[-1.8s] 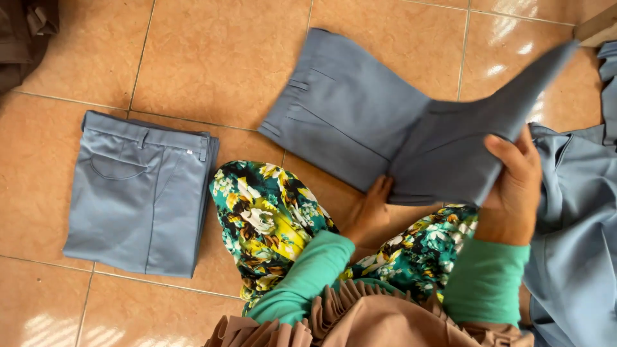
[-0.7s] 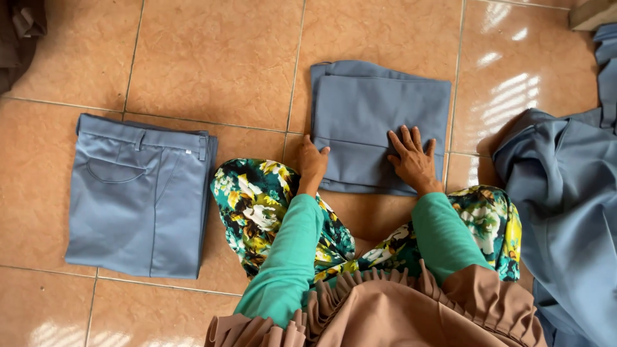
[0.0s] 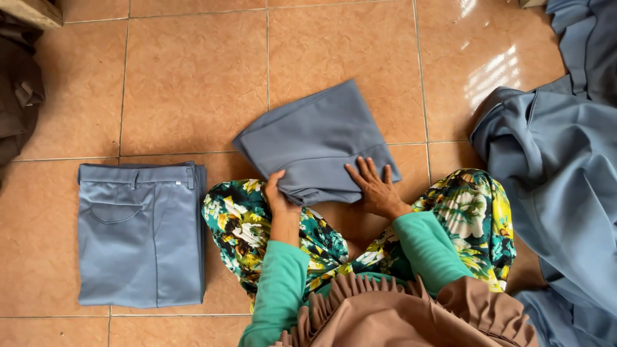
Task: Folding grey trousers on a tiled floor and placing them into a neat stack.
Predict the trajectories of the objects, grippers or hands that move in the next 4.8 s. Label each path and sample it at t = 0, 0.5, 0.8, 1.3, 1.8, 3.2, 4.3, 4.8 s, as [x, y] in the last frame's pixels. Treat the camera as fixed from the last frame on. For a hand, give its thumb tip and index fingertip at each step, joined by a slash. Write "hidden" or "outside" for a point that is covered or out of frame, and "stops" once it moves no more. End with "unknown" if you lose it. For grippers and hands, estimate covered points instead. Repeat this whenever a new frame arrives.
grey-blue trousers: [318, 145] [316, 119] [335, 120] [339, 143] [277, 118] [227, 163] stops
left hand: [281, 166]/[285, 163] [333, 98]/[335, 86] [356, 172]/[347, 191] [340, 178]/[329, 176] [210, 165]/[206, 153] [174, 215]/[143, 212] [285, 138]/[266, 122] [425, 151]/[420, 130]
right hand: [349, 211]/[346, 166] [361, 171]/[355, 166] [361, 172]/[362, 166] [382, 125]/[388, 127] [306, 51]/[310, 43] [177, 206]/[155, 186] [298, 140]/[301, 112] [437, 153]/[457, 132]

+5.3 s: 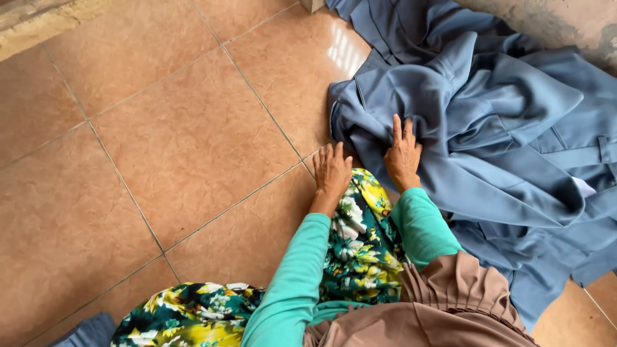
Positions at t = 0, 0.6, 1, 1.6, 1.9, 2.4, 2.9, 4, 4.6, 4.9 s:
grey-blue trousers: [472, 135] [465, 143] [451, 128] [436, 126] [400, 122] [373, 140] [360, 138] [253, 166] [241, 180] [205, 193]
left hand: [350, 159]/[340, 143] [332, 121]/[322, 114] [337, 103]/[332, 110] [343, 83]/[348, 73] [237, 106]/[231, 86] [216, 167]/[221, 173] [229, 171]/[229, 185] [152, 248]/[171, 257] [168, 231]/[193, 226] [107, 263]/[128, 252]
right hand: [392, 152]/[397, 115] [409, 158]/[405, 140] [446, 48]/[456, 37] [428, 36]/[428, 22] [346, 75]/[323, 79] [284, 127]/[267, 124] [253, 205]/[246, 195] [228, 212]/[215, 209] [220, 239]/[207, 237] [281, 207]/[277, 197]

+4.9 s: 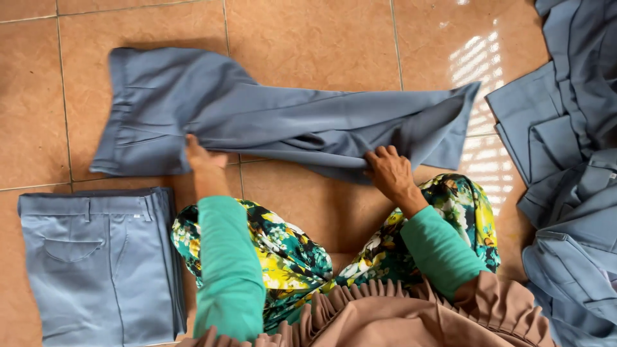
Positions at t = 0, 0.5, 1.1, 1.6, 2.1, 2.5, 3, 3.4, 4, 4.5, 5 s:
grey-blue trousers: [289, 120] [220, 124] [233, 119] [231, 122] [235, 118] [254, 102] [245, 129] [244, 134] [248, 135] [321, 124] [297, 122]
left hand: [184, 140]/[200, 139] [190, 153]/[193, 163] [187, 175]/[192, 180] [217, 117]/[193, 100] [186, 112]/[185, 96] [134, 121]/[129, 101] [202, 166]/[203, 158] [197, 185]/[202, 179] [265, 159]/[263, 150] [362, 165]/[363, 145] [339, 130]/[354, 131]
right hand: [368, 173]/[370, 161] [379, 144]/[376, 137] [417, 173]/[420, 171] [407, 65]/[418, 57] [380, 77]/[391, 73] [453, 55]/[455, 52] [432, 139]/[441, 115] [426, 152]/[433, 125] [412, 137]/[421, 130] [536, 95]/[547, 83] [375, 97]/[381, 51]

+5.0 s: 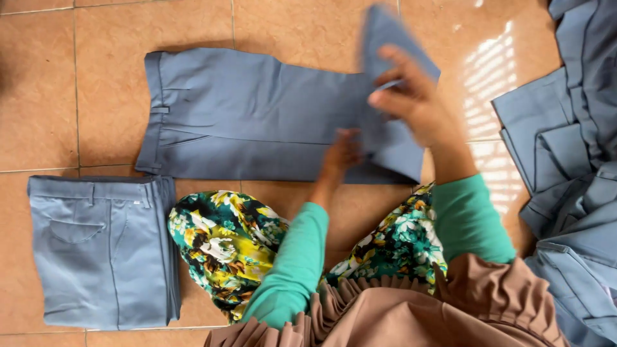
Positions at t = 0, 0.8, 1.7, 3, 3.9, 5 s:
grey-blue trousers: [299, 120] [279, 120] [317, 130] [339, 133] [383, 124] [339, 128]
left hand: [342, 131]/[357, 132] [288, 157]/[281, 136] [390, 196]/[393, 197] [399, 101]/[400, 94] [410, 60]/[402, 61] [271, 142]/[252, 137]
right hand: [374, 98]/[383, 53] [411, 133]/[415, 133] [318, 137]/[320, 120] [385, 165]/[387, 162] [374, 180]/[378, 179] [369, 170]/[378, 147]

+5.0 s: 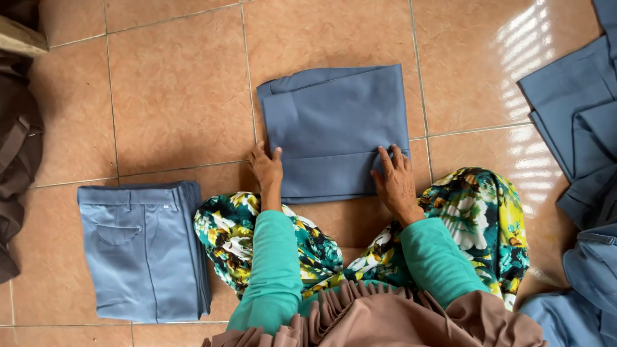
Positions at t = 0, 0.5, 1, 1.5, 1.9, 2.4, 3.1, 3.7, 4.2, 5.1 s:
grey-blue trousers: [335, 133] [333, 142] [280, 158] [336, 124] [333, 135] [302, 144] [127, 252] [144, 247] [139, 253] [139, 253]
left hand: [277, 149]/[260, 145] [299, 161]/[280, 160] [265, 118]/[246, 133] [355, 186]/[346, 204] [332, 180]/[325, 181] [264, 190]/[268, 180] [135, 313]/[128, 321] [171, 304]/[161, 315] [141, 249]/[111, 254] [187, 187]/[160, 183]
right hand: [373, 171]/[381, 147] [362, 206]/[364, 158] [341, 197]/[337, 177] [359, 175]/[369, 170] [370, 147]/[375, 147] [364, 79]/[383, 89] [160, 207]/[174, 182] [168, 214]/[180, 190] [149, 231]/[128, 211] [203, 177]/[188, 155]

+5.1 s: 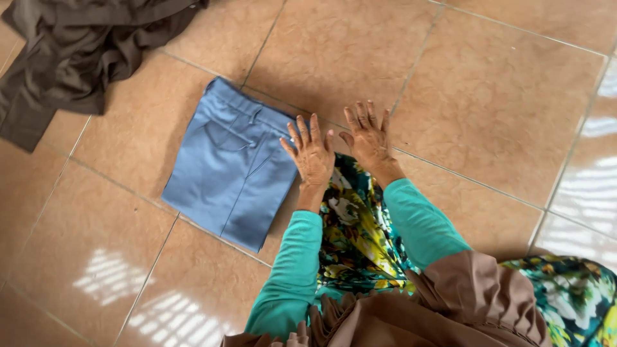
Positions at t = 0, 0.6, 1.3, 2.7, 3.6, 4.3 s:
left hand: [330, 133]/[312, 116] [434, 149]/[421, 130] outside [614, 271]/outside outside [478, 144]/[450, 146]
right hand: [339, 132]/[346, 107] [438, 157]/[457, 139] outside outside outside [487, 193]/[507, 170]

